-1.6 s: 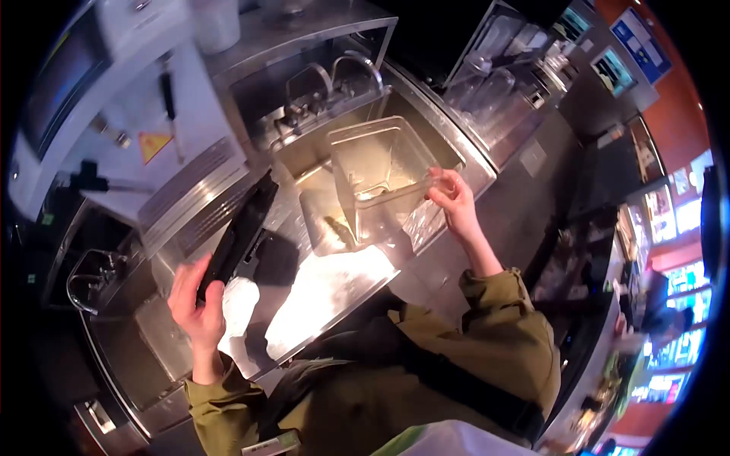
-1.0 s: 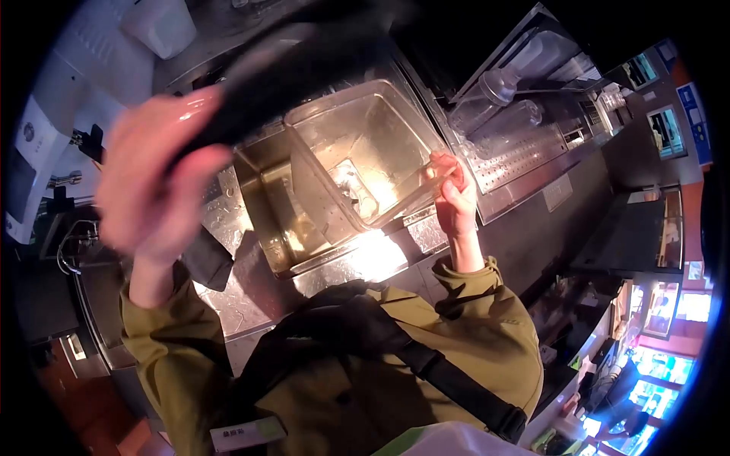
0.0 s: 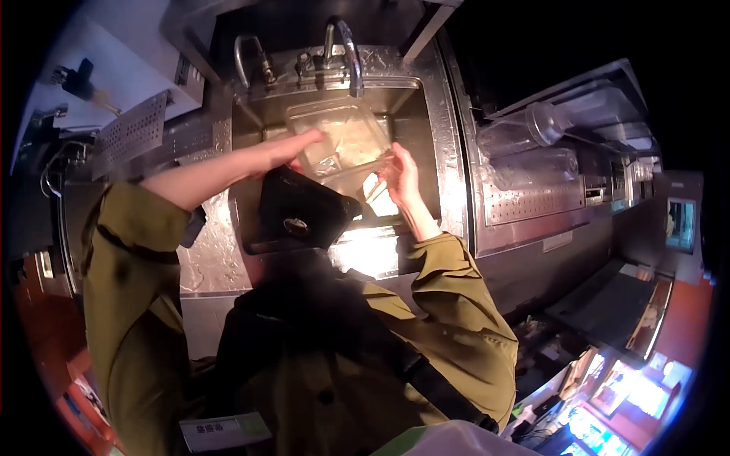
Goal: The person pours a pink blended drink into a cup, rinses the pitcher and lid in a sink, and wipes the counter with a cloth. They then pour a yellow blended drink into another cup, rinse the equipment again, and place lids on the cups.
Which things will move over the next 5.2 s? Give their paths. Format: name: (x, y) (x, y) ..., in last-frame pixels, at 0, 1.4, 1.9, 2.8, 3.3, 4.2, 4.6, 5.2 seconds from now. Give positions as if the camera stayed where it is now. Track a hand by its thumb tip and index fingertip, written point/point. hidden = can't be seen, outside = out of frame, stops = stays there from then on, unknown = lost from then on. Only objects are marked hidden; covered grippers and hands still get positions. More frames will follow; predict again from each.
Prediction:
clear blender pitcher: (340, 146) (342, 136) (344, 133) (343, 154) (394, 168) outside outside outside
black pitcher lid: (306, 210) (296, 190) (297, 188) (294, 193) (176, 134) hidden hidden hidden
dark gray cloth: (194, 226) (194, 226) (194, 226) (194, 226) (194, 226) (194, 226) (194, 226) (234, 188)
left hand: (325, 131)/(321, 153) (314, 134)/(307, 125) (306, 130)/(299, 130) (267, 140)/(284, 165) (134, 191)/(149, 156) (73, 284)/(64, 279) (137, 352)/(133, 350) (95, 328)/(92, 323)
right hand: (398, 144)/(389, 152) (361, 145)/(356, 128) (367, 74)/(368, 63) (348, 141)/(362, 139) (451, 173)/(464, 165) outside (164, 238)/(159, 221) (203, 158)/(227, 140)

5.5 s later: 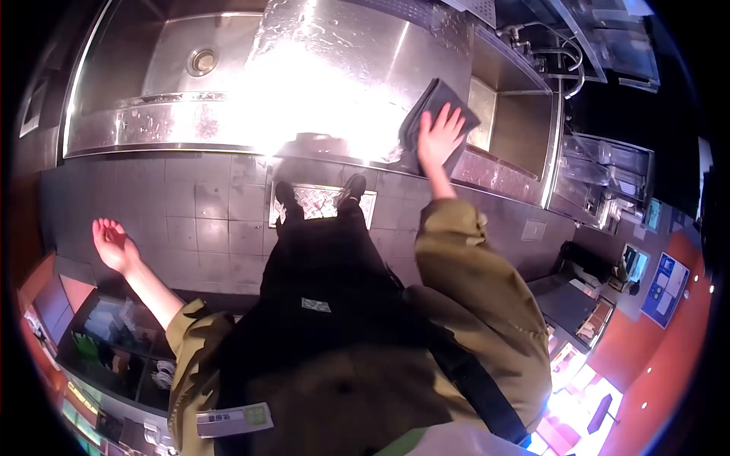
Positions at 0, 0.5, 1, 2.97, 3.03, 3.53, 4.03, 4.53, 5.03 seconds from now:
dark gray cloth: (439, 123) (208, 83) (295, 39) (577, 188) (582, 189) (577, 189) (564, 193) (549, 164) (559, 126)
small clear shaker cap: hidden hidden hidden (560, 170) (559, 172) (582, 182) (584, 177) stops
left hand: (100, 225)/(97, 217) (96, 273)/(97, 270) (83, 236)/(86, 236) (565, 178)/(568, 169) (564, 181)/(567, 173) (585, 187)/(589, 179) (582, 195)/(582, 186) (568, 166)/(569, 164) (456, 124)/(457, 118)
right hand: (424, 114)/(448, 103) (207, 53)/(209, 43) (257, 58)/(267, 32) (577, 194)/(582, 191) (581, 188)/(585, 187) (577, 196)/(582, 190) (561, 205)/(564, 199) (545, 181)/(551, 170) (556, 96)/(563, 86)

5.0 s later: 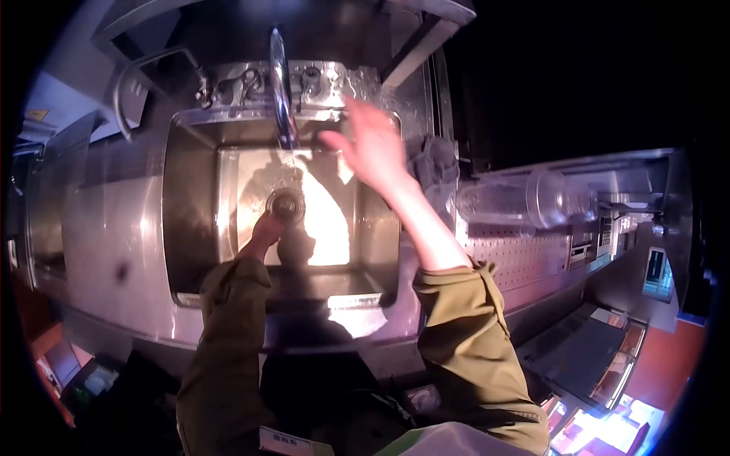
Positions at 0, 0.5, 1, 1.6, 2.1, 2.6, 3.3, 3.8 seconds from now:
dark gray cloth: (436, 165) (436, 165) (436, 165) (436, 165) (436, 165) (436, 165) (436, 165) (367, 142)
clear plastic shaker: (536, 251) (536, 251) (536, 251) (536, 251) (588, 243) (594, 223) stops
metal drain strainer: (284, 205) (291, 208) (326, 219) (280, 193) (287, 208) stops
left hand: (284, 228)/(287, 217) (293, 222)/(295, 217) (317, 212)/(310, 211) (244, 193)/(247, 191) (231, 198)/(234, 196) (247, 222)/(247, 224) (273, 234)/(274, 232) (227, 220)/(230, 213)
right hand: (333, 138)/(357, 103) (328, 109)/(311, 73) (330, 207)/(334, 210) (288, 226)/(291, 216) (603, 258)/(613, 258) (534, 242)/(548, 237) (613, 232)/(621, 232) (378, 128)/(378, 113)

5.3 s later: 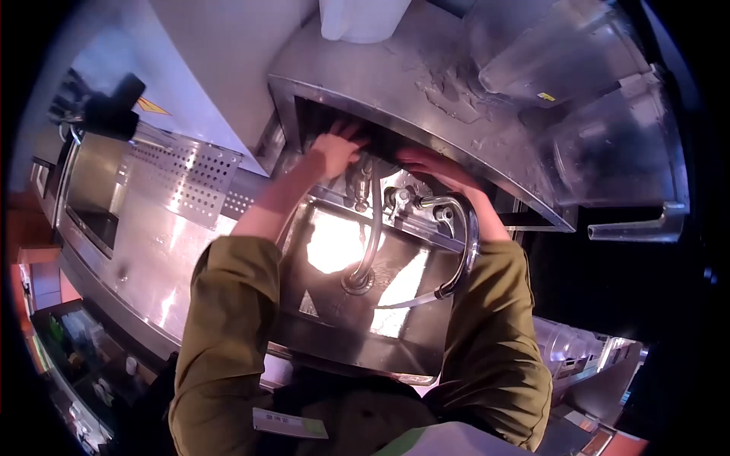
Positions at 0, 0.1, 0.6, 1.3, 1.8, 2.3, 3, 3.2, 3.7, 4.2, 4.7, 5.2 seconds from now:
dark gray cloth: (371, 142) (341, 168) (370, 322) (385, 306) (392, 315) (401, 310) (375, 319) (381, 300) (380, 311) (388, 307) (398, 303) (389, 292)
left hand: (356, 153)/(365, 140) (337, 171)/(348, 157) (387, 295)/(388, 295) (414, 321)/(404, 310) (404, 322)/(404, 306) (426, 310)/(429, 314) (405, 328)/(405, 311) (388, 330)/(388, 298) (389, 320)/(389, 305) (422, 326)/(422, 313) (430, 311)/(429, 306) (423, 252)/(430, 246)
right hand: (416, 162)/(403, 161) (447, 176)/(438, 169) (394, 309)/(393, 298) (409, 310)/(407, 297) (429, 314)/(424, 308) (410, 338)/(406, 326) (383, 303)/(387, 305) (412, 295)/(408, 293) (407, 303)/(405, 302) (401, 313)/(403, 313) (390, 321)/(418, 307) (390, 292)/(392, 291)

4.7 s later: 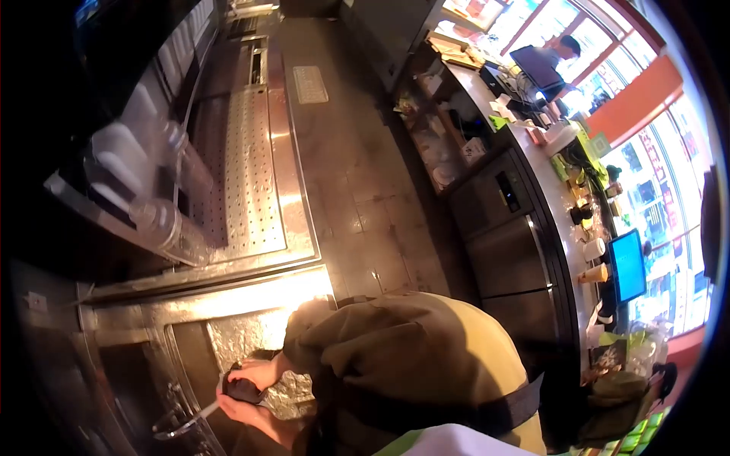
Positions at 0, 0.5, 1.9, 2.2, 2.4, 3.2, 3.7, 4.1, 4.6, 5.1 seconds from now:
dark gray cloth: (242, 388) (242, 376) (269, 395) (257, 393) (258, 394) (263, 398) (267, 401) (427, 431) (567, 286) (599, 201)
left hand: (220, 394)/(221, 385) (195, 411)/(188, 408) (278, 436)/(276, 415) (271, 408)/(270, 413) (253, 401)/(254, 411) (268, 360)/(263, 368) (299, 419)/(290, 435) (488, 421)/(490, 427) (550, 291)/(566, 292) (587, 194)/(582, 191)
right hand: (256, 395)/(231, 380) (242, 388)/(242, 382) (285, 429)/(272, 425) (255, 410)/(253, 404) (252, 393)/(256, 388) (244, 353)/(247, 344) (259, 395)/(258, 393) outside (547, 313)/(554, 302) (570, 244)/(568, 245)

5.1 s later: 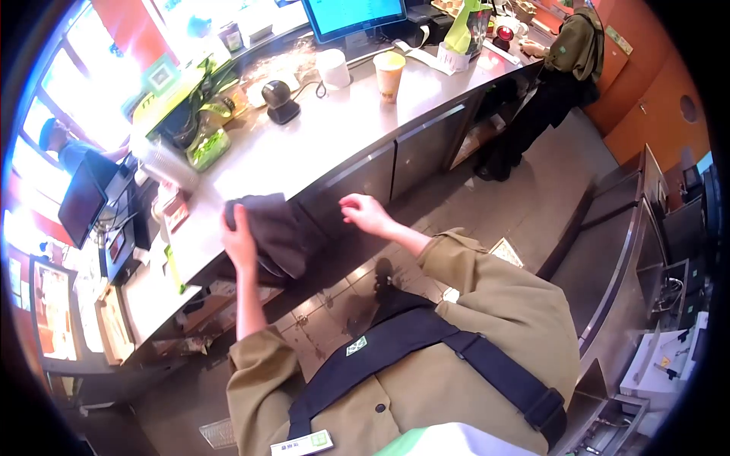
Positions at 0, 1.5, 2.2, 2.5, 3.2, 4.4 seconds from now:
dark gray cloth: (274, 234) (338, 95) (261, 146) (287, 68) stops
black barcode scanner: (279, 101) (279, 101) (273, 98) (304, 109) (341, 112) (296, 98)
left hand: (238, 206)/(231, 205) (334, 114)/(324, 109) (244, 148)/(236, 145) (304, 58)/(304, 58) (387, 71)/(390, 34) (361, 68)/(390, 38)
right hand: (343, 210)/(340, 205) (385, 107)/(383, 101) (277, 105)/(269, 80) (300, 107)/(326, 89) (340, 105)/(363, 105) (291, 116)/(303, 89)

